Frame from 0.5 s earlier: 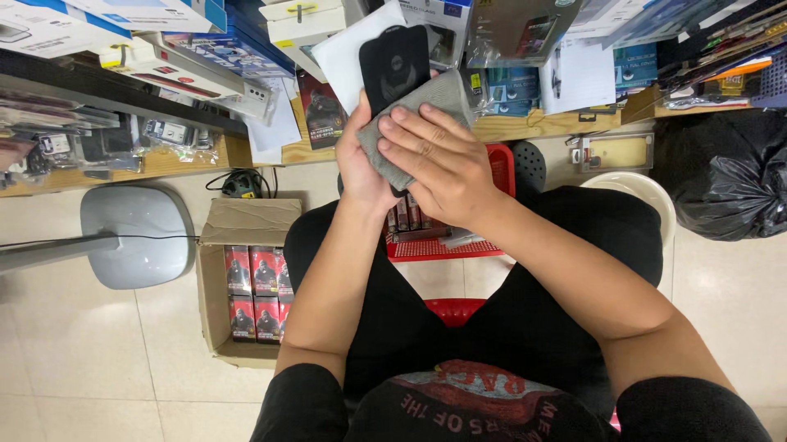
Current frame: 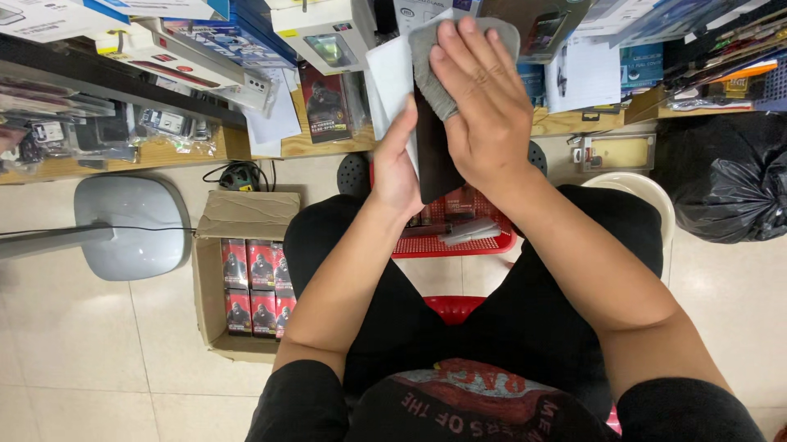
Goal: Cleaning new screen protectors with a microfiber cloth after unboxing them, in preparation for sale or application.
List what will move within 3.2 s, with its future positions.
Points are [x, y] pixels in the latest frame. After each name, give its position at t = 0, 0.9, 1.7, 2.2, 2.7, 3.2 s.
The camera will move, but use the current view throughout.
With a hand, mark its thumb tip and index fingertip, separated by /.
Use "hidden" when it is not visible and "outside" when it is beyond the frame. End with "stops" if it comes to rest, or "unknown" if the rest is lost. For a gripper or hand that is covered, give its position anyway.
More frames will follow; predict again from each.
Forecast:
black screen protector with white sleeve: [427, 119] [367, 85] [419, 92] [439, 115] [380, 86] [424, 104]
gray microfiber cloth: [455, 64] [418, 184] [425, 152] [468, 100] [401, 183] [514, 72]
left hand: [410, 104]/[433, 72] [330, 76]/[383, 40] [393, 99]/[434, 67] [432, 123]/[449, 93] [337, 87]/[401, 51] [388, 93]/[443, 64]
right hand: [464, 85]/[433, 51] [435, 166]/[411, 153] [422, 136]/[433, 126] [462, 84]/[472, 79] [402, 167]/[404, 159] [544, 65]/[536, 37]

